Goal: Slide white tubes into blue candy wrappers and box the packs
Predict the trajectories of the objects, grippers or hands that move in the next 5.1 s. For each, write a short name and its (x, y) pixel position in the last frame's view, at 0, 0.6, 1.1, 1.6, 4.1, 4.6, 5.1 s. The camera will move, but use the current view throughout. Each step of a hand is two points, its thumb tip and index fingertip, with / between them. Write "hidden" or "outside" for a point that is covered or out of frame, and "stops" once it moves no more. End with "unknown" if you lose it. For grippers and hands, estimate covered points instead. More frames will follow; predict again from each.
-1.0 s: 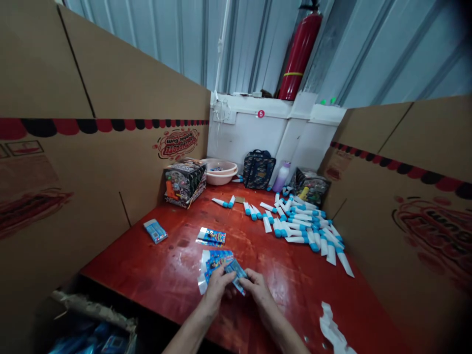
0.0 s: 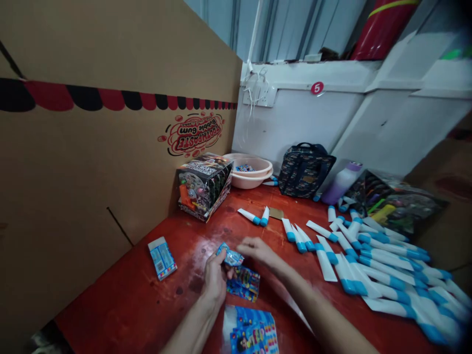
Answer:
blue candy wrapper: (230, 257) (224, 268) outside outside hidden hidden hidden
white tube with blue cap: (249, 216) (253, 238) outside outside hidden hidden hidden
left hand: (228, 248)/(229, 258) (221, 259)/(220, 264) outside outside unknown
right hand: (238, 245)/(239, 254) (256, 242)/(252, 237) outside unknown

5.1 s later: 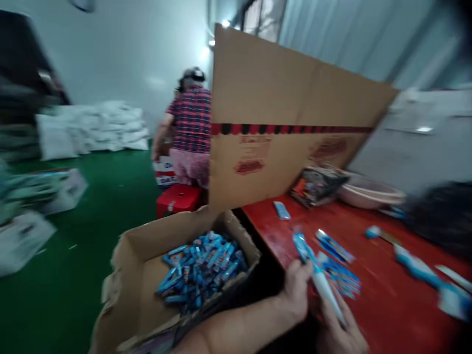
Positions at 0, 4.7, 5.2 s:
blue candy wrapper: (304, 251) (274, 261) (212, 248)
white tube with blue cap: hidden (274, 261) (212, 248)
left hand: (308, 256)/(320, 264) (266, 245)/(272, 242) (204, 232)/(209, 233)

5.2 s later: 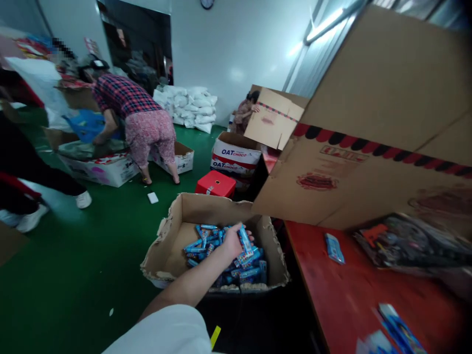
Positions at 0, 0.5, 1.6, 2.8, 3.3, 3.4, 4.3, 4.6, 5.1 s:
blue candy wrapper: hidden hidden outside outside outside outside (378, 318) (368, 323) (365, 329)
left hand: (242, 224)/(246, 227) (253, 234)/(253, 229) (373, 353)/outside outside outside outside (381, 311)/(376, 315) (370, 314)/(366, 319) (376, 328)/(377, 337)

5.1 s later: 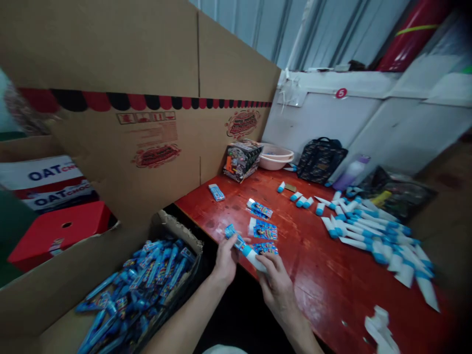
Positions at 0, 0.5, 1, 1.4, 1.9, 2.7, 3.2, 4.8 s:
blue candy wrapper: (236, 239) (238, 235) (220, 224) (224, 237) (229, 249) (214, 247) hidden hidden
white tube with blue cap: (253, 258) (252, 253) (238, 243) (231, 252) (230, 251) (214, 247) hidden hidden
blue candy wrapper: (267, 250) (267, 250) (267, 250) (267, 250) (267, 250) (267, 250) (263, 273) (269, 215)
left hand: (238, 233)/(242, 236) (239, 235)/(250, 240) (224, 229)/(242, 235) (229, 234)/(234, 233) (230, 242)/(235, 252) (221, 250)/(223, 247) (176, 254)/(178, 252) (271, 204)/(269, 211)
right hand: (264, 271)/(256, 258) (251, 261)/(253, 249) (241, 256)/(241, 255) (236, 265)/(240, 277) (234, 267)/(236, 277) (251, 263)/(249, 259) (262, 286)/(259, 280) (275, 212)/(271, 222)

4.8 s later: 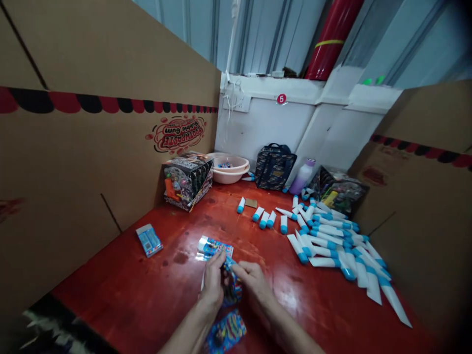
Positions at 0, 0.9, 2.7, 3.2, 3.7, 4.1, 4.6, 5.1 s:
blue candy wrapper: (227, 264) hidden hidden hidden (218, 241) (208, 254) outside outside
white tube with blue cap: (248, 178) (248, 178) (245, 189) hidden hidden hidden hidden hidden
right hand: (233, 265)/(230, 281) (253, 204)/(255, 205) (246, 185)/(246, 185) unknown

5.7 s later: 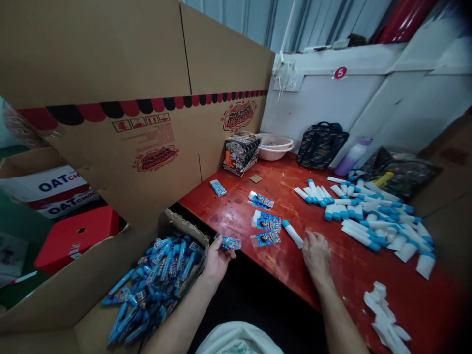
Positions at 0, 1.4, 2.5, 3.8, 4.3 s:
blue candy wrapper: (231, 243) (236, 246) (233, 249) (243, 258) (205, 246)
white tube with blue cap: (293, 234) (266, 244) (249, 263) (244, 261) (205, 246)
left hand: (223, 234)/(227, 240) (228, 238)/(231, 245) (226, 242)/(232, 243) (242, 247)/(246, 249) (209, 243)/(208, 238)
right hand: (303, 237)/(300, 232) (274, 253)/(270, 244) (262, 277)/(256, 261) (249, 275)/(250, 282) (260, 257)/(259, 253)

